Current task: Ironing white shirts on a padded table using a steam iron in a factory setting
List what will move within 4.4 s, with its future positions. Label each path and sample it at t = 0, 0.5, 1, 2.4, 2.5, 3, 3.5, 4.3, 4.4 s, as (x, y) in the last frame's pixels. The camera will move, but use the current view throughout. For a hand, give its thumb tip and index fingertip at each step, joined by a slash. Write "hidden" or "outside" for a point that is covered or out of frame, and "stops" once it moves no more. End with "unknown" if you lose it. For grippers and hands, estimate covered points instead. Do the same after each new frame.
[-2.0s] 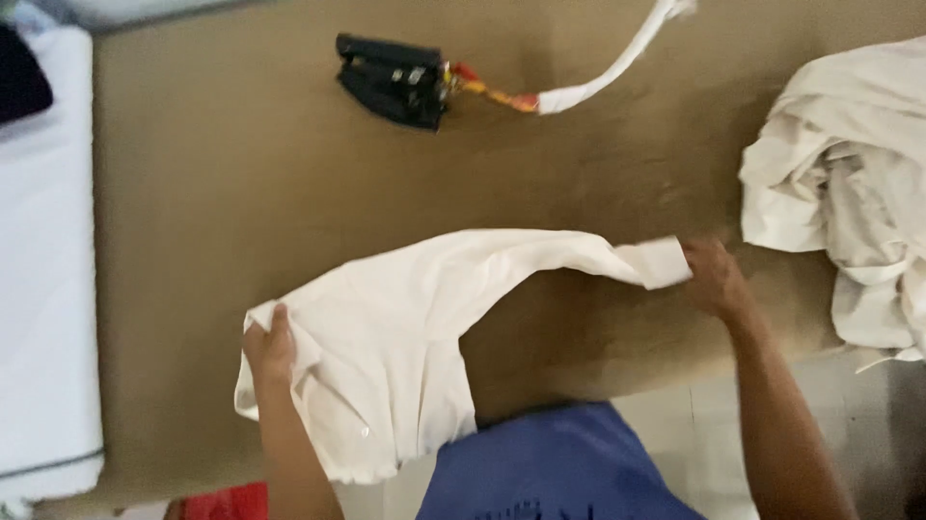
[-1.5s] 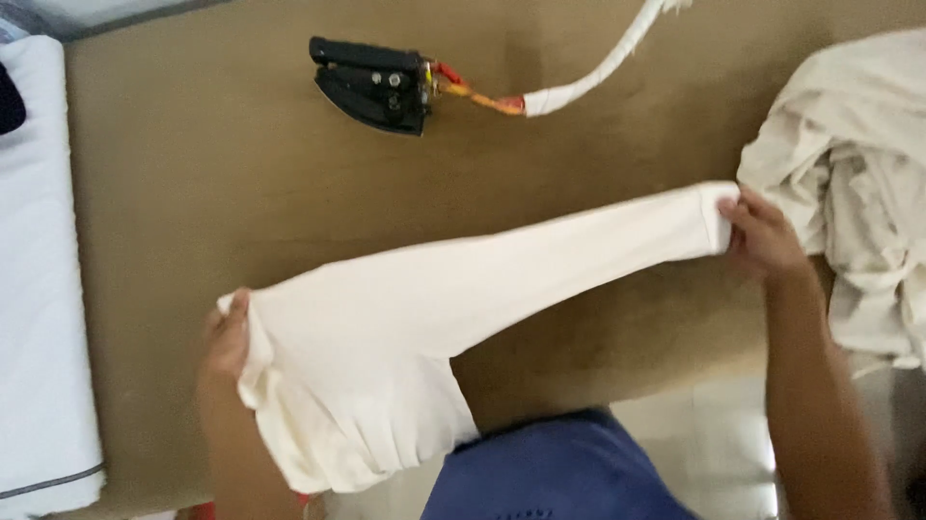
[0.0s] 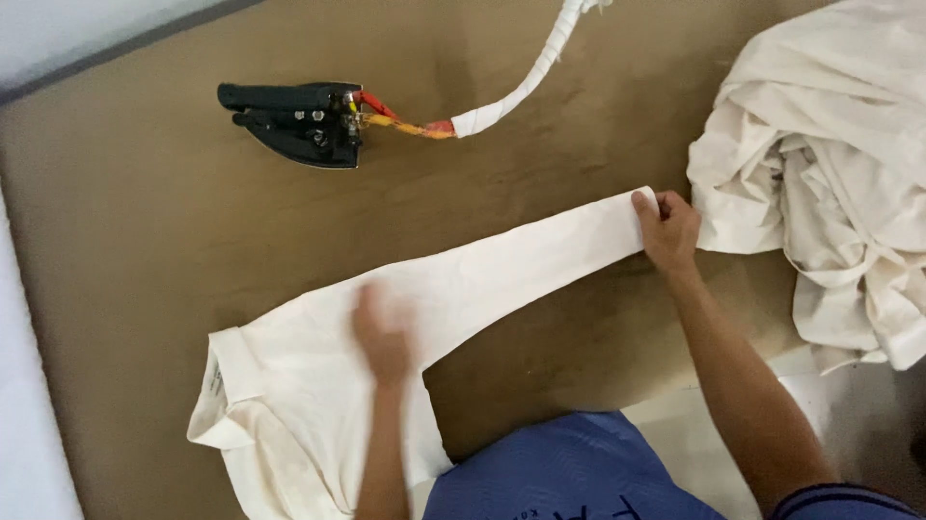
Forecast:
cream long-sleeved shirt: (340, 383) (342, 383) (344, 387) (341, 386) (353, 377) (337, 401) (349, 391) (402, 336) (423, 329)
black steam iron with hose: (299, 123) (299, 123) (292, 133) (471, 291) (505, 256) (313, 336) (393, 329) (530, 149) (503, 115)
left hand: (407, 305)/(377, 287) (465, 299)/(434, 269) (468, 346)/(445, 324) (255, 345)/(216, 349) (272, 336)/(256, 340) (245, 344)/(251, 330) (257, 452)/(234, 456) (399, 348)/(384, 318) (418, 352)/(407, 322)
right hand: (637, 194)/(648, 204) (585, 146)/(601, 146) (259, 124)/(286, 119) (422, 283)/(463, 274) (465, 238)/(501, 247) (255, 357)/(294, 330) (335, 342)/(370, 320) (491, 134)/(505, 99) (459, 147)/(483, 131)

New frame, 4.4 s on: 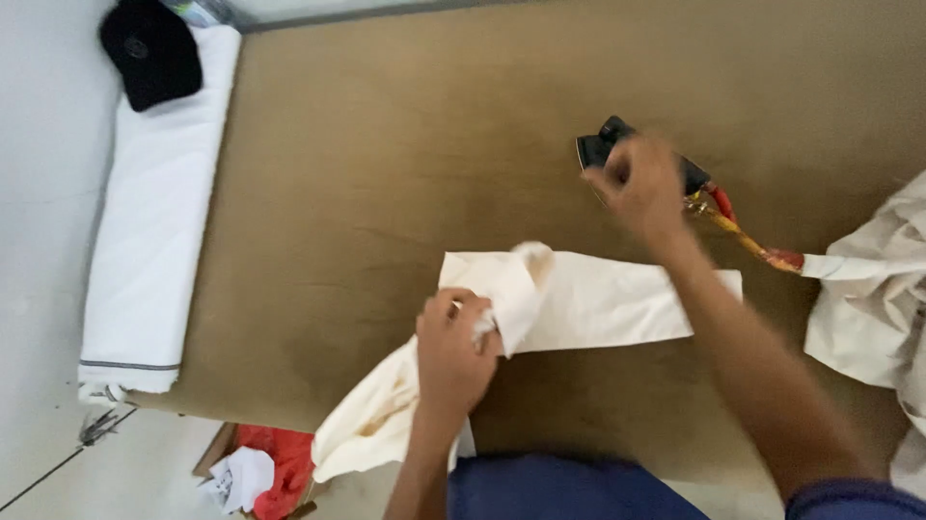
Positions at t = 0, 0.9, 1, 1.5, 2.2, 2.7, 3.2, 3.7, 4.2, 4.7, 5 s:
cream long-sleeved shirt: (499, 318) outside (736, 446) (603, 378) (604, 369) (584, 395) (579, 380) (608, 390) (564, 406) (443, 392) (421, 388)
black steam iron with hose: (637, 162) (608, 161) (608, 161) (608, 161) (608, 161) (552, 262) (543, 209) (545, 171) (545, 171) (545, 171) (491, 219)
left hand: (487, 335)/(488, 307) (324, 453)/(336, 420) (283, 413)/(303, 377) (397, 295)/(393, 275) (528, 268)/(513, 269) (509, 265)/(501, 279) (348, 329)/(340, 322) (282, 360)/(279, 380) (268, 359)/(271, 367) (261, 368)/(256, 346) (263, 369)/(260, 347)
right hand: (586, 177)/(614, 170) outside/(919, 393) (815, 332)/(810, 327) (593, 251)/(606, 257) (576, 162)/(622, 138) (537, 231)/(561, 218) (513, 159)/(562, 152) (504, 302)/(517, 275) (489, 314)/(509, 276) (529, 156)/(559, 130) (460, 209)/(482, 197)

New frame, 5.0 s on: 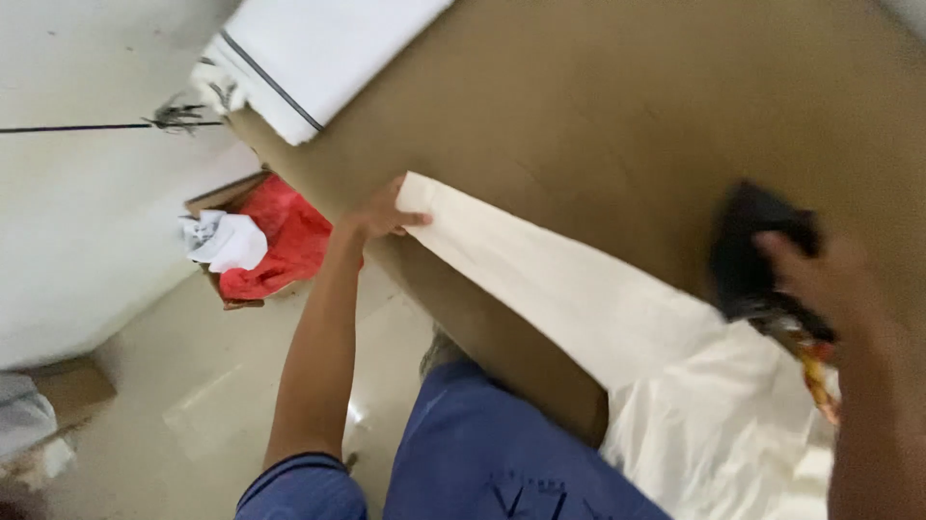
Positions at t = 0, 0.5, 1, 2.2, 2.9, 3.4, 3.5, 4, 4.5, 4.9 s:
cream long-sleeved shirt: (709, 419) (623, 343) (620, 328) (620, 328) (724, 469) (578, 491) (595, 468) (583, 331) (583, 331) (588, 345)
black steam iron with hose: (764, 263) (503, 293) (403, 212) (788, 239) (814, 210) stops
left hand: (431, 215)/(421, 182) (400, 218)/(395, 176) (311, 157)/(302, 145) (489, 220)/(493, 195) (657, 302)/(656, 264) (393, 322)/(407, 333) (402, 250)/(411, 254) (437, 196)/(422, 164) (467, 266)/(448, 232) (447, 297)/(450, 280)
right hand: (769, 238)/(787, 241) (468, 278)/(504, 287) (339, 184)/(373, 190) (780, 206)/(802, 197) (809, 500)/(830, 503) outside outside outside (723, 486)/(724, 496) (678, 516)/(679, 513)

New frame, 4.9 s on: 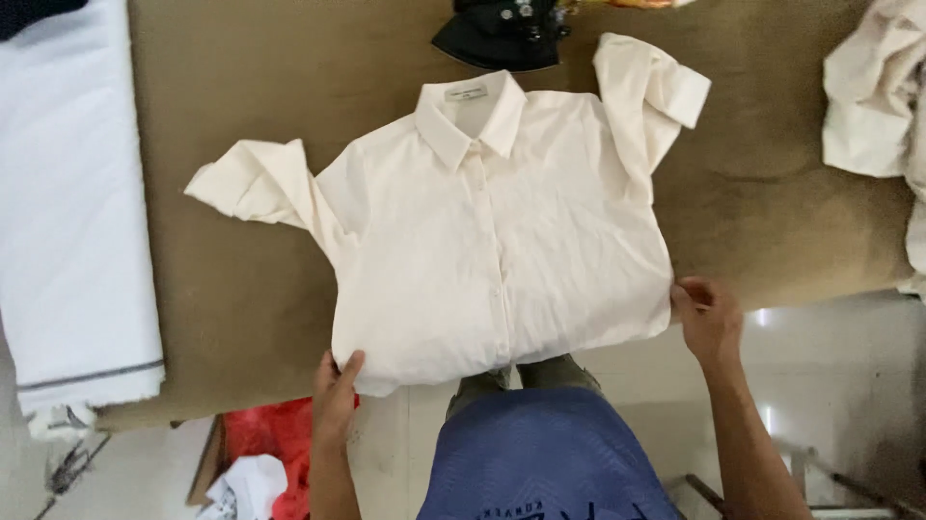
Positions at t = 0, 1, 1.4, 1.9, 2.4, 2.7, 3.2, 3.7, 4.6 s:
cream long-sleeved shirt: (499, 260) (505, 255) (501, 252) (486, 213) (472, 197) (472, 197) (472, 197) (468, 237) (479, 241)
black steam iron with hose: (502, 29) (502, 29) (502, 29) (502, 29) (504, 39) (500, 81) (453, 72) (521, 238) (425, 311)
left hand: (358, 351)/(356, 337) (352, 335)/(332, 338) (455, 154)/(451, 131) (447, 121)/(436, 104) (446, 127)/(424, 106) (461, 130)/(425, 95) (438, 151)/(429, 129) (477, 142)/(469, 145) (306, 215)/(303, 217)
right hand: (678, 289)/(680, 286) (666, 270)/(689, 257) (509, 141)/(488, 118) (494, 82)/(482, 55) (472, 2)/(511, 3) (449, 41)/(491, 41) (400, 34)/(450, 42) (474, 197)/(504, 187) (342, 326)/(365, 296)

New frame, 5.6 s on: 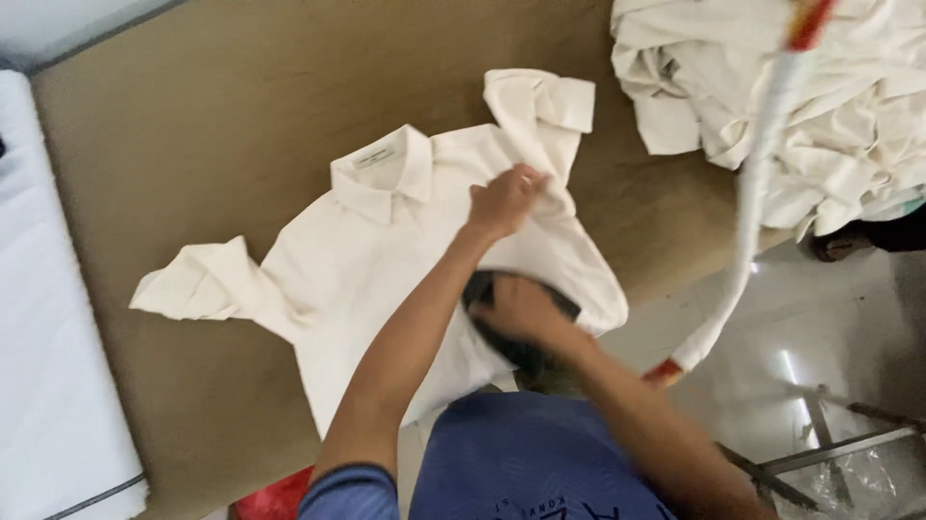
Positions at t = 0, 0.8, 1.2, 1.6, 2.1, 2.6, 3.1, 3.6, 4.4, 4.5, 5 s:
cream long-sleeved shirt: (420, 282) (455, 269) (384, 149) (367, 131) (367, 149) (372, 175) (372, 175) (375, 181) (375, 171) stops
black steam iron with hose: (518, 315) (658, 201) (658, 201) (658, 201) (658, 201) (620, 198) (510, 134) (548, 178) (533, 244) (529, 251) (494, 293)
left hand: (542, 184)/(534, 179) (310, 225)/(280, 216) (215, 70)/(210, 85) (218, 42)/(181, 23) (487, 190)/(475, 163) (571, 210)/(558, 177) (500, 291)/(510, 285) (452, 301)/(457, 305) (437, 309)/(443, 312) (429, 303)/(429, 305) (417, 328)/(414, 336)
right hand: (475, 303)/(497, 282) (533, 145)/(538, 106) outside outside outside (607, 153)/(634, 159) (477, 108)/(504, 112) (512, 164)/(542, 155) (512, 270)/(531, 243) (507, 283)/(525, 256) (458, 329)/(467, 303)

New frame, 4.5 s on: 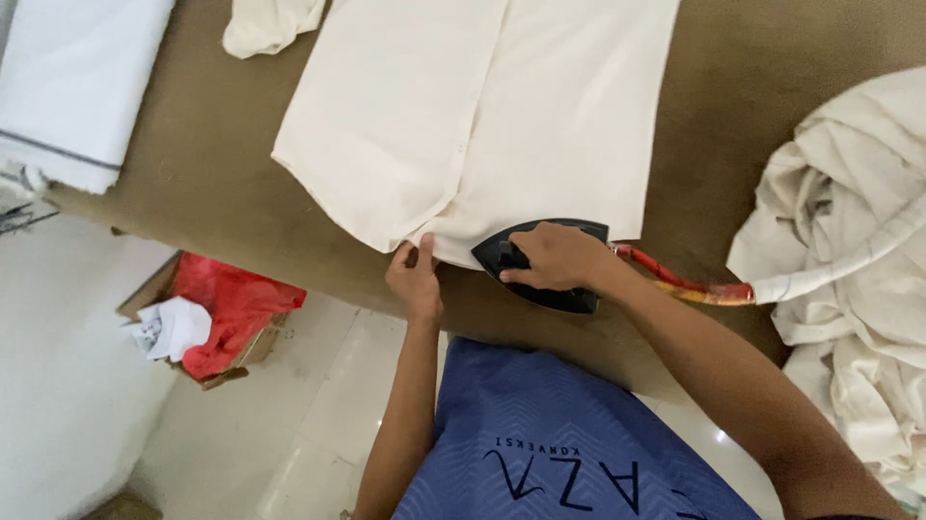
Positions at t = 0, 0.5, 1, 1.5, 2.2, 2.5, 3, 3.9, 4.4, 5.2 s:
cream long-sleeved shirt: (485, 79) (485, 85) (491, 81) (481, 81) (468, 77) (478, 71) (467, 60) (449, 67) (448, 64) (433, 52)
black steam iron with hose: (546, 264) (487, 272) (585, 321) (691, 252) (684, 241) (684, 241) (583, 183) (405, 250) (348, 239) (290, 195)
left hand: (427, 234)/(426, 236) (401, 246)/(394, 250) (479, 283)/(465, 270) (525, 261)/(525, 259) (418, 261)/(421, 253) (431, 280)/(436, 263) (433, 270)/(433, 261) (332, 189)/(338, 198) (296, 143)/(294, 150) (267, 100)/(248, 83)
right hand: (501, 272)/(535, 264) (430, 274)/(456, 260) (533, 317)/(563, 299) (703, 216)/(750, 207) (429, 288)/(438, 276) (554, 249)/(569, 236) (586, 164)/(603, 146) (374, 227)/(410, 223) (310, 223)/(343, 216) (244, 179)/(288, 174)

